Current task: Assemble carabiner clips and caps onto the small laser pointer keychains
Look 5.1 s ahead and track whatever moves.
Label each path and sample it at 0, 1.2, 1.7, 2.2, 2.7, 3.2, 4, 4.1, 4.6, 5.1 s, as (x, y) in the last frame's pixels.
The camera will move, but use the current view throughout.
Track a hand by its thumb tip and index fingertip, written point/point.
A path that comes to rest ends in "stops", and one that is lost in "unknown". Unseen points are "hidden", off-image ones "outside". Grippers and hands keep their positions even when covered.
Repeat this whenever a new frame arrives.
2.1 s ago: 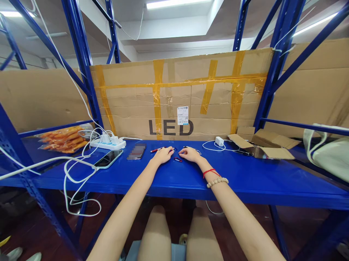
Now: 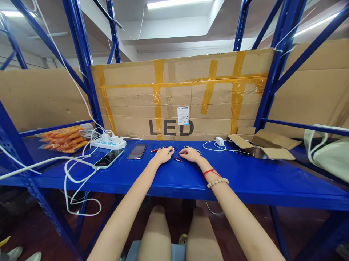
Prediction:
red laser pointer body: (178, 160) hidden (172, 151) (173, 157) (173, 159) (173, 159) (172, 156) stops
left hand: (175, 153)/(173, 151) (179, 149)/(181, 151) (173, 150)/(175, 153) (173, 154)/(175, 157) (174, 156)/(173, 158) (173, 156)/(176, 158) (173, 154)/(178, 153) (173, 154)/(177, 154) stops
right hand: (179, 154)/(181, 154) (183, 151)/(181, 149) (173, 148)/(174, 150) (174, 155)/(179, 155) (173, 157)/(177, 159) (173, 152)/(177, 158) (173, 150)/(178, 157) (172, 150)/(177, 157) (173, 149)/(176, 156) (173, 149)/(175, 152)

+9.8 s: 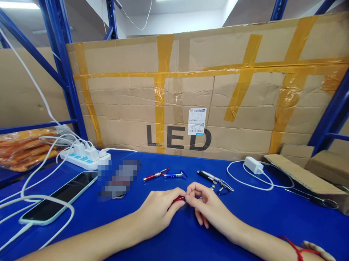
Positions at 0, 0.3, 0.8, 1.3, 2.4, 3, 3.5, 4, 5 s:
right hand: (182, 194)/(187, 196) (183, 196)/(187, 197) (185, 196)/(188, 198) (189, 193)/(188, 196) (186, 191)/(188, 197) stops

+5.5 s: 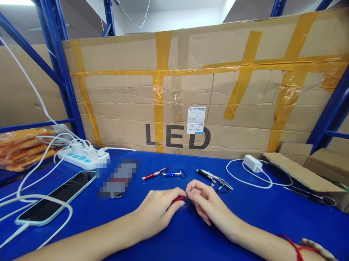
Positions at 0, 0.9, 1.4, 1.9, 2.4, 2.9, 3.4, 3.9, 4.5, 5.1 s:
small silver end cap: hidden hidden hidden (188, 195) (187, 191) (184, 195) (184, 197) (185, 196) (186, 195) (186, 202)
left hand: (182, 200)/(187, 202) (182, 201)/(187, 204) (182, 201)/(186, 203) (181, 199)/(187, 200) (178, 194)/(185, 193) (180, 199)/(187, 198) (180, 199)/(186, 195) (180, 199)/(187, 195) (180, 196)/(184, 196) (180, 205)/(179, 210)
right hand: (185, 188)/(187, 194) (185, 188)/(187, 194) (185, 188)/(187, 194) (186, 187)/(186, 194) (185, 184)/(185, 193) (184, 191)/(185, 198) (183, 195)/(186, 201) (185, 192)/(187, 199) (187, 188)/(187, 195) (184, 208)/(190, 205)

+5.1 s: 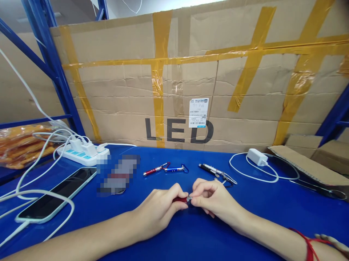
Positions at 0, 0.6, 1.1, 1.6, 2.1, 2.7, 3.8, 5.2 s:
red laser pointer body: (181, 200) (183, 206) (182, 201) (178, 192) (180, 197) (181, 204) (179, 198) (183, 201)
small silver end cap: (189, 199) (191, 207) (189, 202) (185, 191) (186, 198) (188, 205) (188, 197) (189, 202)
left hand: (183, 202)/(182, 207) (187, 209)/(195, 209) (184, 203)/(191, 204) (180, 192)/(186, 197) (181, 198)/(187, 205) (185, 204)/(180, 210) (184, 199)/(184, 200) (185, 202)/(192, 203)
right hand: (187, 205)/(193, 201) (186, 214)/(195, 208) (183, 210)/(197, 209) (188, 193)/(186, 191) (188, 196)/(191, 208) (189, 201)/(193, 213) (185, 199)/(197, 204) (185, 209)/(198, 209)

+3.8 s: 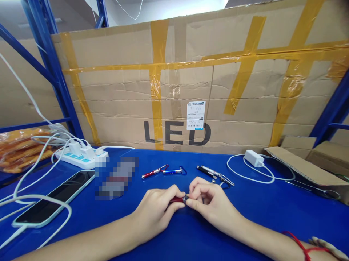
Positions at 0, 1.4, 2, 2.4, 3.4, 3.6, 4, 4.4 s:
left hand: (181, 201)/(181, 202) (182, 203)/(189, 205) (182, 201)/(190, 199) (183, 201)/(191, 199) (182, 200)/(190, 201) (182, 201)/(190, 198) (182, 205)/(193, 208) (182, 204)/(191, 207)
right hand: (183, 200)/(194, 205) (182, 210)/(195, 211) (183, 203)/(195, 206) (184, 202)/(197, 205) (186, 199)/(183, 199) (186, 198)/(185, 200) (185, 204)/(188, 211) (185, 205)/(191, 209)

